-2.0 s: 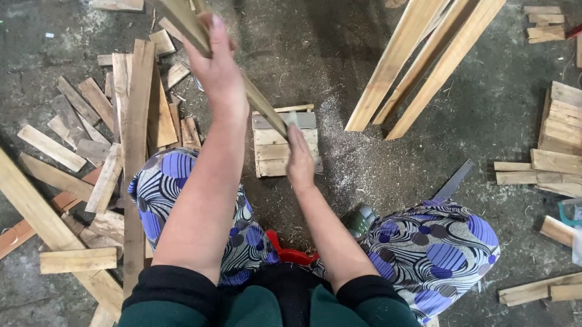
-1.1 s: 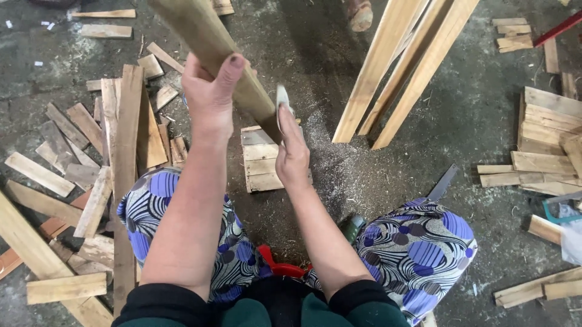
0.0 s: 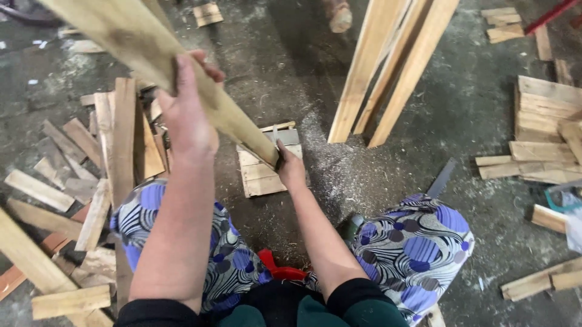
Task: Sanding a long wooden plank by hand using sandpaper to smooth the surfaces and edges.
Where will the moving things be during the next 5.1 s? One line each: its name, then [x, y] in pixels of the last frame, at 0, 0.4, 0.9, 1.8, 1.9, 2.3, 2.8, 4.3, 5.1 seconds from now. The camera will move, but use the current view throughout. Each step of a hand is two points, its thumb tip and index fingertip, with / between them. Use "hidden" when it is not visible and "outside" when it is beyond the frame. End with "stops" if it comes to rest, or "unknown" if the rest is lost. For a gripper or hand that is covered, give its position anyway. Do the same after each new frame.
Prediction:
long pale wooden plank: [211, 98] [212, 103] [210, 85] [206, 98] [213, 102] [208, 105] [204, 109] [201, 100] [218, 98]
brown sandpaper sheet with pale backing: [277, 148] [256, 112] [264, 121] [269, 139] [276, 152] [246, 129] [259, 137] [266, 142] [259, 113]
left hand: [186, 58]/[201, 55] [192, 71]/[204, 56] [235, 90]/[252, 73] [217, 69]/[209, 51] [213, 66]/[202, 50] [198, 66]/[182, 54] [169, 63]/[162, 55] [158, 42]/[160, 40] [225, 74]/[216, 60]
right hand: [281, 162]/[278, 141] [270, 136]/[269, 120] [259, 132]/[260, 106] [273, 158]/[269, 132] [281, 165]/[276, 141] [248, 152]/[239, 127] [265, 158]/[254, 133] [269, 161]/[261, 139] [259, 136]/[252, 116]

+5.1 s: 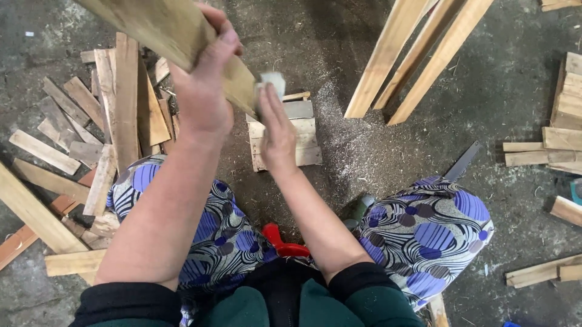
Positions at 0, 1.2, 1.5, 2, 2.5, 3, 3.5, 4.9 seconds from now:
long pale wooden plank: [223, 71] [242, 87] [236, 79] [226, 42] [250, 50] [261, 34] [275, 110] [217, 61]
brown sandpaper sheet with pale backing: [270, 89] [289, 112] [288, 130] [268, 94] [283, 141] [285, 125] [246, 91] [241, 130]
left hand: [232, 43]/[222, 23] [244, 65]/[255, 39] [253, 49]/outside [261, 38]/[243, 8] [284, 69]/[276, 52] [297, 93]/[295, 58] [338, 126]/[335, 89] [181, 12]/[207, 5]
right hand: [268, 115]/[261, 92] [295, 131]/[281, 98] [292, 140]/[276, 124] [276, 125]/[271, 92] [287, 144]/[283, 127] [283, 126]/[280, 115] [290, 118]/[281, 111] [262, 140]/[257, 123]

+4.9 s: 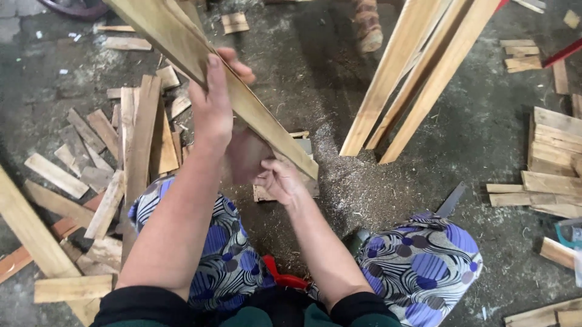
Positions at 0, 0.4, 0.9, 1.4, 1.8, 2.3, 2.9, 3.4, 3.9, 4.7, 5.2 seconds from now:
long pale wooden plank: [236, 95] [218, 105] [237, 111] [237, 100] [238, 112] [247, 104] [246, 100] [241, 103] [234, 107] [243, 111] [243, 108]
brown sandpaper sheet with pale backing: [246, 156] [300, 170] [277, 138] [266, 127] [294, 170] [308, 163] [303, 159] [287, 136] [266, 132] [292, 147] [290, 175]
left hand: [214, 58]/[231, 54] [191, 60]/[218, 64] [233, 73]/[234, 68] [221, 59]/[222, 59] [174, 59]/[200, 66] [210, 62]/[219, 52] [213, 61]/[245, 63] [191, 51]/[216, 56] [198, 53]/[201, 61] [214, 63]/[229, 59] [230, 82]/[241, 58]
right hand: [265, 166]/[261, 151] [309, 161]/[308, 155] [279, 157]/[276, 139] [272, 152]/[266, 131] [296, 178]/[294, 162] [311, 171]/[308, 156] [303, 162]/[302, 154] [287, 156]/[282, 136] [266, 155]/[259, 138] [291, 157]/[288, 145] [290, 177]/[292, 167]

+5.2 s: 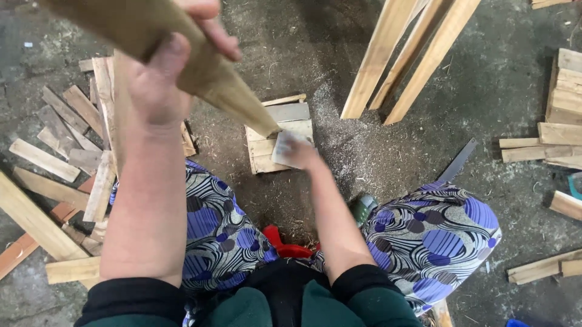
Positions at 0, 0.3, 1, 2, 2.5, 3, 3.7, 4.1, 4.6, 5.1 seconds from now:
long pale wooden plank: [214, 80] [283, 57] [509, 54] outside outside outside stops
brown sandpaper sheet with pale backing: [288, 148] [302, 156] [302, 156] [302, 156] [302, 156] [302, 156] [302, 156] [302, 156] [302, 156] [294, 134]
long wooden plank with saw marks: hidden hidden outside outside outside outside outside outside [252, 51] [119, 23]
left hand: [191, 45]/[204, 8] [306, 96]/[311, 72] [325, 133]/[319, 130] [314, 158]/[311, 144] [322, 162]/[314, 148] [328, 167]/[326, 153] [327, 138]/[325, 107] outside [201, 9]/outside outside
right hand: [288, 150]/[290, 138] [319, 110]/[328, 53] [493, 45]/outside outside outside outside outside [355, 161]/[308, 70] [335, 82]/[331, 67] [308, 150]/[300, 133]

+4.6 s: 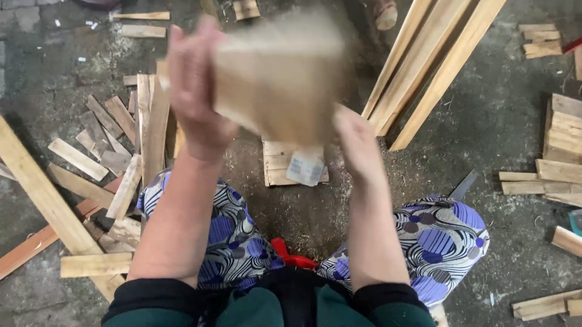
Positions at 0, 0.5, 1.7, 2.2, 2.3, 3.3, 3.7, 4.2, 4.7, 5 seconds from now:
brown sandpaper sheet with pale backing: [305, 168] [300, 164] [273, 111] [265, 117] [287, 135] [307, 125] [299, 100] stops
long wooden plank with saw marks: [273, 91] [180, 68] [231, 82] [223, 84] [218, 85] [239, 77] [252, 64] [254, 72] stops
left hand: [240, 61]/[219, 27] [159, 37]/[143, 19] [219, 45]/[189, 20] [205, 44]/[198, 27] [184, 35]/[191, 32] [231, 50]/[236, 19] [269, 69]/[279, 37] [266, 72]/[281, 44] [271, 77]/[284, 51] [275, 80]/[285, 52]
right hand: [340, 120]/[338, 107] [312, 179]/[306, 163] [286, 133]/[286, 131] [278, 145]/[265, 117] [293, 155]/[287, 132] [313, 139]/[311, 122] [298, 118]/[297, 109] [302, 117]/[300, 114] stops

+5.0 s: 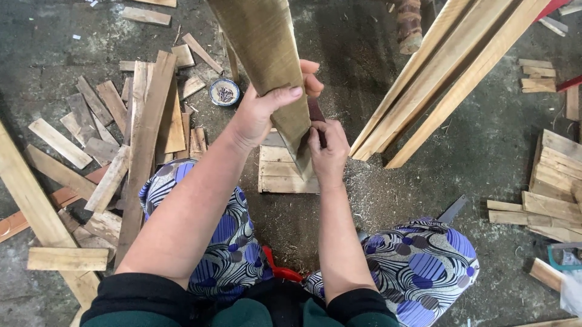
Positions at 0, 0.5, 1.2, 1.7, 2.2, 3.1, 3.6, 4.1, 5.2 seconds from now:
brown sandpaper sheet with pale backing: [316, 116] [317, 117] [318, 118] [319, 118] [317, 117] [335, 110] [330, 118] [319, 116] [316, 124]
left hand: [301, 94]/[313, 66] [306, 105]/[316, 74] [308, 109]/[319, 78] [315, 107]/[323, 76] [314, 106]/[321, 73] [299, 87]/[304, 60] [286, 77]/[287, 48] [303, 100]/[318, 66] [301, 76]/[277, 45]
right hand: [312, 131]/[313, 126] [312, 132]/[314, 127] [315, 134]/[315, 128] [318, 128]/[314, 125] [314, 127]/[313, 125] [328, 128]/[331, 118] [329, 132]/[332, 124] [316, 133]/[315, 124] [317, 137]/[320, 128]

